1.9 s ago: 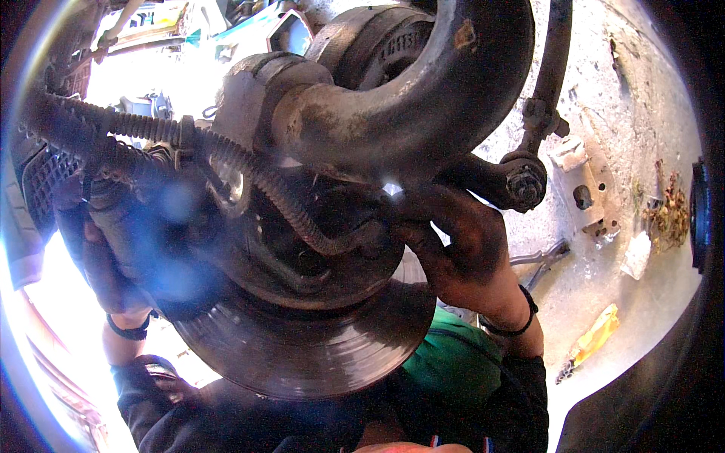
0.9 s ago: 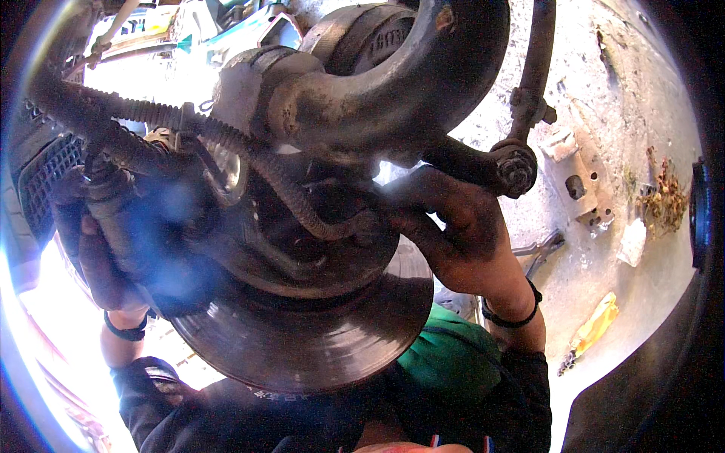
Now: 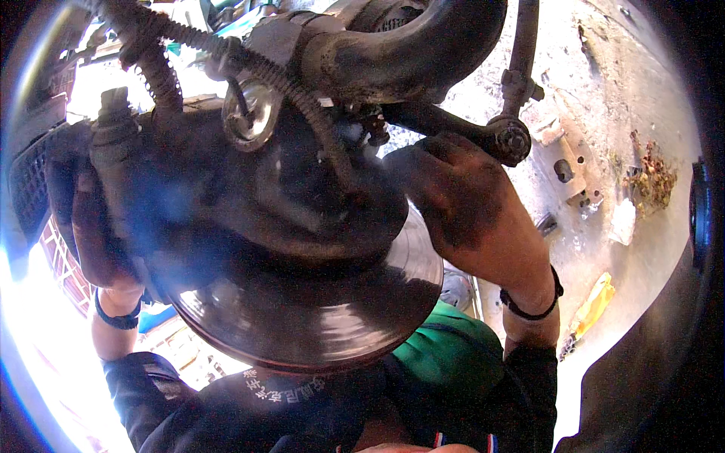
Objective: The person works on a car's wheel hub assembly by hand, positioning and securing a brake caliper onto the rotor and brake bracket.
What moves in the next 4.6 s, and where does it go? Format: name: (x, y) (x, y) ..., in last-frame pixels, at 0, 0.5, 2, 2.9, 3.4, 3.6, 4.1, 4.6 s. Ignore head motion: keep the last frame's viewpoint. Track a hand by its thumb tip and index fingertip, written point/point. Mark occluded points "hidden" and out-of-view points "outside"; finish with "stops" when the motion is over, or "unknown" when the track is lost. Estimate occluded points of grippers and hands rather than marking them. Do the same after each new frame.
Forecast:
wheel hub assembly with brake rotor and caliper: (278, 249) (281, 241) (289, 283) stops
left hand: (77, 183)/(99, 132) (92, 168)/(101, 117) (327, 164)/(373, 118) (330, 164)/(377, 113) (331, 161)/(369, 112) (330, 158)/(352, 122) (327, 161)/(359, 115) (328, 156)/(360, 104)
right hand: (422, 194)/(398, 163) (416, 178)/(394, 160) (420, 154)/(386, 125) (424, 154)/(388, 123) (419, 151)/(386, 120) (420, 149)/(389, 116) (417, 152)/(391, 122) (408, 158)/(386, 125)

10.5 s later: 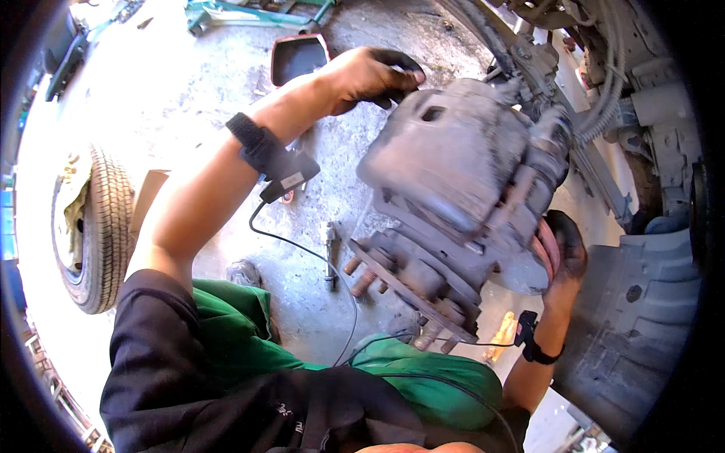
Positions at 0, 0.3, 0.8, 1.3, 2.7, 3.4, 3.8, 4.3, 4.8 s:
wheel hub assembly with brake rotor and caliper: (459, 210) (453, 211) (487, 248) (491, 253) (470, 217) (475, 230) (526, 280) (526, 274) (543, 289)
left hand: (428, 74)/(422, 78) (439, 111)/(446, 113) (438, 171)/(448, 168) (445, 171)/(463, 159) (417, 152)/(448, 141) (428, 162)/(450, 164) (412, 161)/(438, 160) (407, 169)/(430, 171) (402, 162)/(427, 164)
right hand: (556, 230)/(549, 215) (581, 252)/(588, 228) (570, 318)/(608, 286) (561, 309)/(600, 283) (580, 278)/(591, 256) (560, 293)/(600, 273) (607, 321)/(615, 292) (595, 311)/(610, 288) (613, 320)/(619, 294)

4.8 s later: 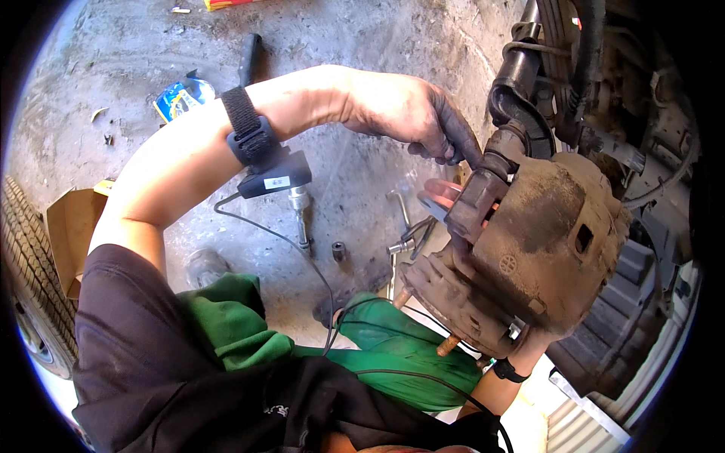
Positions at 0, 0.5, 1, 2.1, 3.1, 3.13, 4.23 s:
wheel hub assembly with brake rotor and caliper: (519, 258) (529, 300) (522, 336) hidden (490, 237) (491, 238) (492, 228)
left hand: (446, 163)/(469, 166) (455, 168)/(480, 174) (470, 192)/(504, 194) (506, 179)/(521, 178) (484, 169)/(504, 144) (486, 172)/(505, 144) (484, 150)/(498, 146)
right hand: (572, 303)/(577, 280) (568, 316)/(580, 296) (562, 345)/(576, 326) unknown

